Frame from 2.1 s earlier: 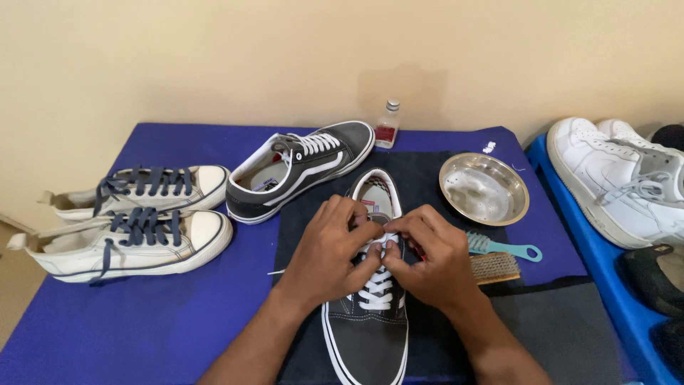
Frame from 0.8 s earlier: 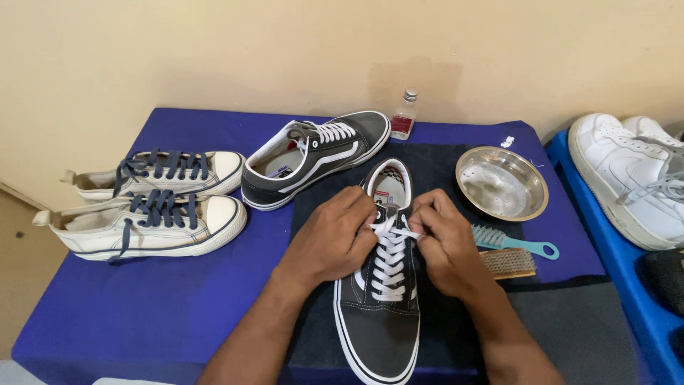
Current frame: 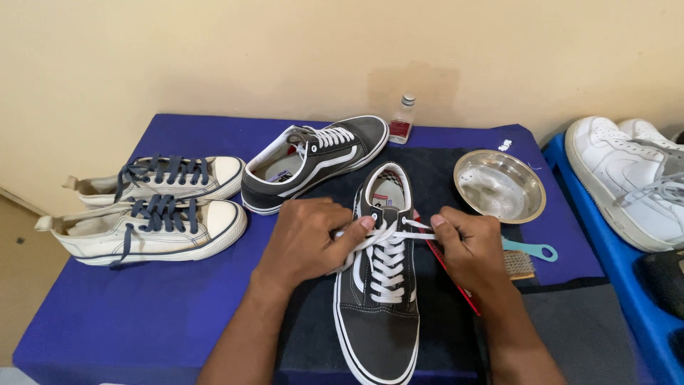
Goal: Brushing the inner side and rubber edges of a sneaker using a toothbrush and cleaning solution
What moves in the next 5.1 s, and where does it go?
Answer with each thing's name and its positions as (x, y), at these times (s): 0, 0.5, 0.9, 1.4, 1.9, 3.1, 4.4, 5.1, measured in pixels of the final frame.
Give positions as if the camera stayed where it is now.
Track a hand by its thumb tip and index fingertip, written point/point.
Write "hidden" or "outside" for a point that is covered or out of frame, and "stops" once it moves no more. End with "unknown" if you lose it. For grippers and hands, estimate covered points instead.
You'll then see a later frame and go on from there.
white shoelace: (388, 248) (389, 252) (390, 251) (392, 252) (390, 254) (391, 255) (399, 268) (403, 269)
left hand: (373, 220)/(339, 243) (378, 223)/(380, 196) (367, 239)/(355, 250) (367, 247)/(352, 254) (374, 226)/(369, 226) (367, 227)/(358, 247) (423, 243)/(418, 209) (408, 248)/(411, 237)
right hand: (438, 216)/(443, 247) (417, 222)/(419, 197) (415, 250)/(425, 261) (417, 239)/(420, 243) (411, 228)/(416, 236) (415, 233)/(422, 257) (417, 240)/(418, 250) (449, 219)/(450, 221)

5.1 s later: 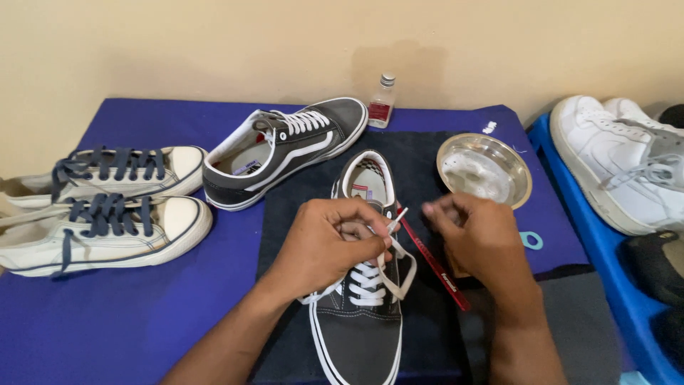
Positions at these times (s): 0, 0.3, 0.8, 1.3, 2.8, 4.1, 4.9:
red toothbrush: (432, 260) (433, 263) (440, 228) (448, 224) (448, 237) (503, 216) (464, 238)
white shoelace: (382, 267) (382, 268) (377, 273) (376, 277) (381, 277) (381, 276) (383, 282)
left hand: (387, 244)/(389, 232) (388, 259)/(403, 229) (380, 257)/(403, 226) (389, 263)/(405, 227) (386, 262)/(399, 195) (390, 258)/(401, 210) (393, 249)/(407, 243)
right hand: (431, 208)/(432, 210) (423, 249)/(421, 241) (437, 234)/(432, 225) (443, 226)/(442, 221) (413, 251)/(437, 245) (488, 209)/(500, 208) (443, 248)/(463, 245)

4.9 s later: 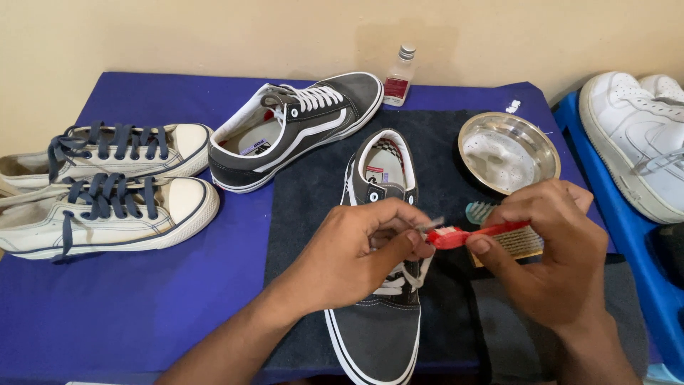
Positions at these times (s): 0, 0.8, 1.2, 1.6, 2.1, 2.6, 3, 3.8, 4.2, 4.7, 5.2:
red toothbrush: (507, 227) (507, 230) (514, 223) (490, 217) (490, 215) (487, 216) (479, 222) (570, 202) (566, 207) (554, 206) (504, 226)
left hand: (415, 237)/(430, 230) (398, 237)/(437, 230) (412, 247)/(436, 210) (395, 254)/(430, 202) (400, 252)/(426, 197) (400, 248)/(425, 196) (398, 252)/(422, 193) (409, 249)/(421, 200) (407, 237)/(415, 197) (402, 237)/(422, 194) (418, 241)/(423, 184)
right hand: (468, 236)/(491, 233) (474, 234)/(495, 232) (478, 225)/(506, 221) (443, 227)/(474, 225) (442, 224)/(472, 224) (433, 229)/(463, 226) (430, 234)/(461, 233) (537, 190)/(533, 187) (542, 196)/(547, 179) (544, 201)/(544, 189) (469, 243)/(472, 220)

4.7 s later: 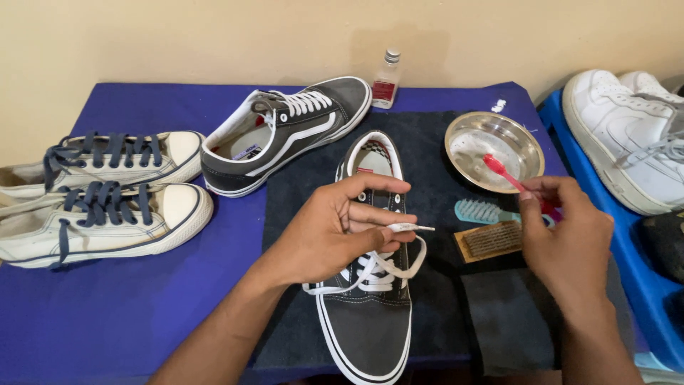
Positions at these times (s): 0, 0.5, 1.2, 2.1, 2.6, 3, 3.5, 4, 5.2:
red toothbrush: (539, 201) (489, 221) (462, 219) (474, 214) (495, 207) (475, 217) (496, 205) (504, 199) (473, 218)
left hand: (391, 234)/(409, 192) (405, 237)/(410, 182) (402, 245)/(420, 225) (409, 250)/(427, 231) (406, 237)/(425, 217) (406, 239)/(424, 219) (400, 240)/(422, 221) (405, 241)/(423, 226) (409, 242)/(427, 227)
right hand: (529, 196)/(529, 185) (456, 238)/(459, 216) (435, 227)/(433, 213) (429, 225)/(447, 224) (448, 205)/(472, 206) (426, 222)/(446, 219) (445, 213)/(465, 210) (447, 207)/(467, 210) (417, 242)/(434, 235)

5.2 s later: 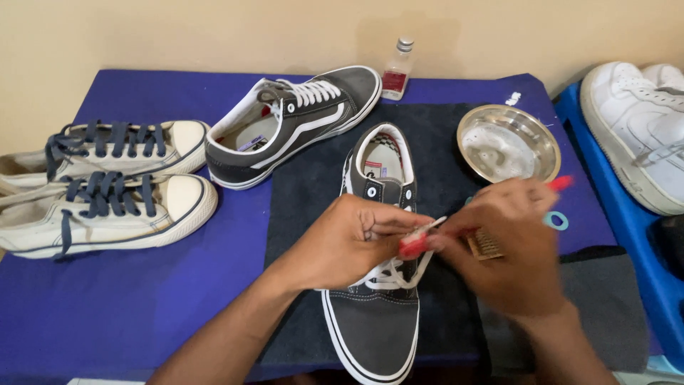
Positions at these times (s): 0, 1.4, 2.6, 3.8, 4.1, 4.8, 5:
red toothbrush: (485, 216) (516, 218) (514, 212) (509, 206) (503, 207) (512, 208) (504, 212)
left hand: (418, 239)/(437, 224) (420, 245)/(440, 226) (415, 235)/(434, 209) (422, 233)/(441, 208) stops
right hand: (426, 240)/(444, 232) (460, 227)/(480, 224) (527, 200)/(498, 205) (432, 219)/(490, 210) (438, 219)/(495, 214) (448, 217)/(511, 221) (437, 230)/(502, 224)

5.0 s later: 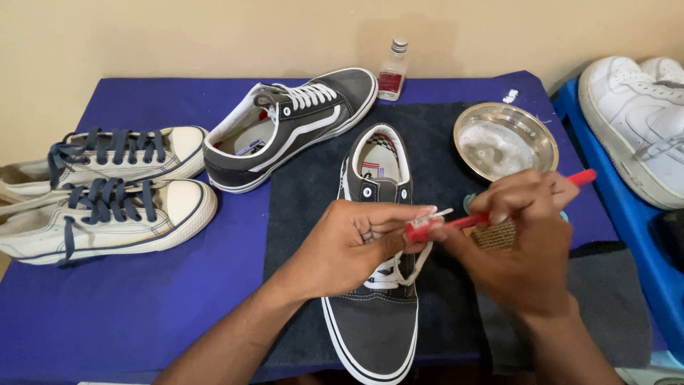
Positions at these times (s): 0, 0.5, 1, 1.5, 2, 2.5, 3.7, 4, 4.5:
red toothbrush: (499, 209) (504, 207) (495, 212) (501, 209) (457, 196) (471, 189) (512, 200) (501, 209) (530, 193)
left hand: (415, 236)/(435, 209) (416, 236)/(436, 209) (416, 237)/(438, 208) (414, 236)/(438, 209) (413, 232)/(430, 192) (416, 239)/(436, 217) (419, 247)/(440, 216) (420, 252)/(443, 214) (416, 249)/(437, 211)
right hand: (433, 228)/(497, 220) (443, 216)/(505, 215) (440, 221)/(500, 218) (439, 221)/(502, 219) (427, 225)/(433, 196) (444, 197)/(446, 197) (445, 224)/(495, 187) (430, 244)/(476, 201) (475, 203)/(517, 189)

